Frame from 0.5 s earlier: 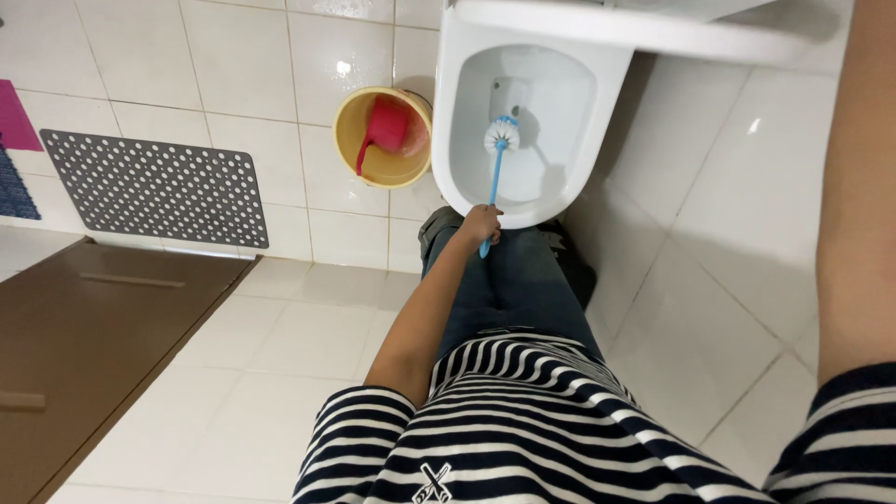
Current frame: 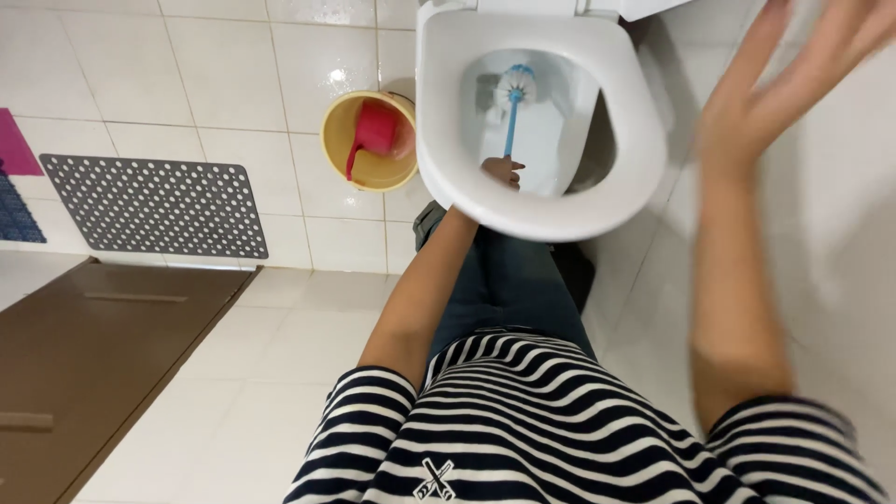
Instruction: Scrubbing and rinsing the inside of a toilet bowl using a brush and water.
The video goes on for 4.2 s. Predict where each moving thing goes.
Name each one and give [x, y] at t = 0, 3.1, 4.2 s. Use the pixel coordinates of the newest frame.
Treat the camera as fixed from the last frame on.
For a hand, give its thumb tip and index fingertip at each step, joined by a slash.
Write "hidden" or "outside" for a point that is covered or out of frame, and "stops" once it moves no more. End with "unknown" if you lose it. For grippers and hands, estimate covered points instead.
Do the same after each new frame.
blue toilet brush: [512, 123] [479, 190] [329, 271]
white toilet seat: [539, 123] hidden [476, 110]
left hand: [510, 166]/[518, 174] [476, 213]/[493, 221] [329, 313]/[344, 299]

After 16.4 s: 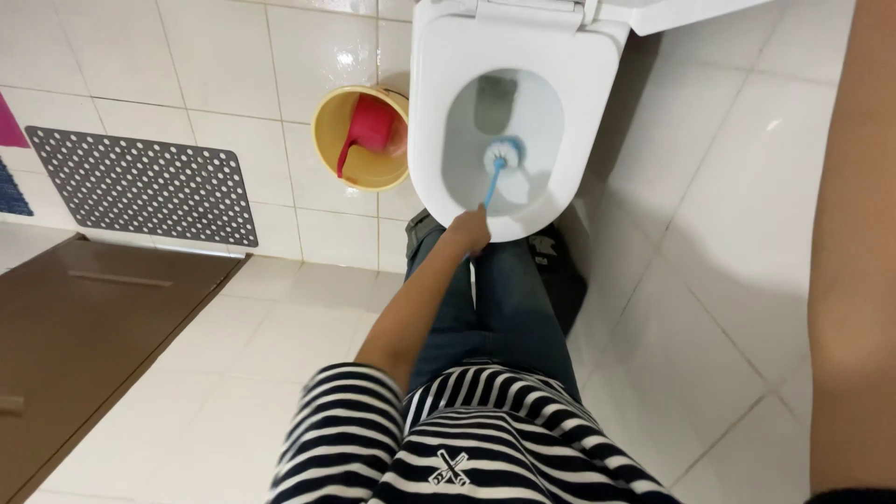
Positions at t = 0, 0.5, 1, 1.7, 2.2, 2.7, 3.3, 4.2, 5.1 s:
blue toilet brush: [493, 185] [467, 200] [479, 223] [478, 237] [477, 233] [575, 260] [627, 122] hidden [602, 100]
left hand: [482, 225]/[480, 203] [471, 248]/[459, 226] [472, 275]/[468, 251] [486, 298]/[449, 273] [484, 282]/[489, 277] [505, 301]/[518, 291] [506, 292]/[524, 282] [463, 285]/[476, 269] [440, 289]/[448, 266]

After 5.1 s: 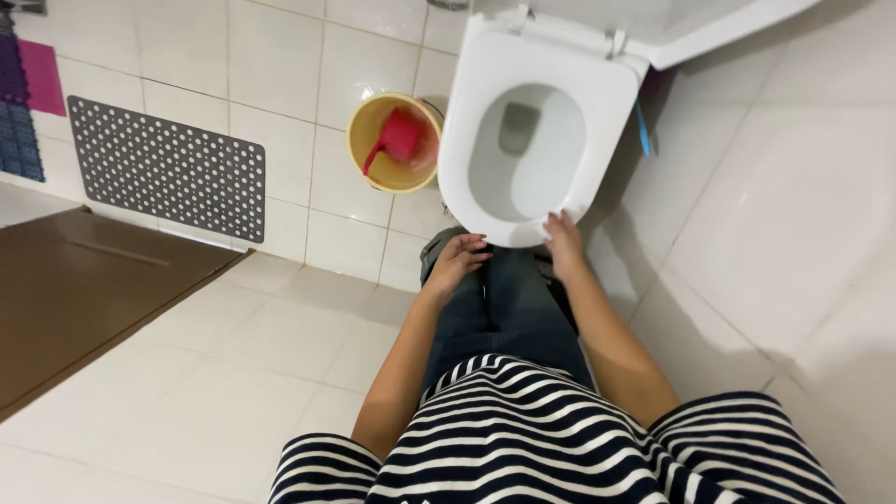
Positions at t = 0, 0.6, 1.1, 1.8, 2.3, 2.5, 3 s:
yellow plastic bucket: [395, 143] [395, 143] [395, 143] [362, 145] [333, 137] [284, 139] [166, 176]
red water dipper: [400, 136] [400, 136] [400, 136] [400, 136] [400, 136] [368, 163] [332, 189]
left hand: [469, 256]/[479, 237] [363, 243]/[357, 232] [263, 211]/[258, 204] [362, 179]/[356, 196] [335, 182]/[322, 186] [285, 195]/[270, 196] [188, 234]/[163, 230]
right hand: [551, 219]/[561, 209] [423, 222]/[424, 219] [349, 202]/[356, 197] [357, 148]/[360, 151] [345, 146]/[348, 146] [301, 150]/[303, 161] [294, 203]/[279, 185]

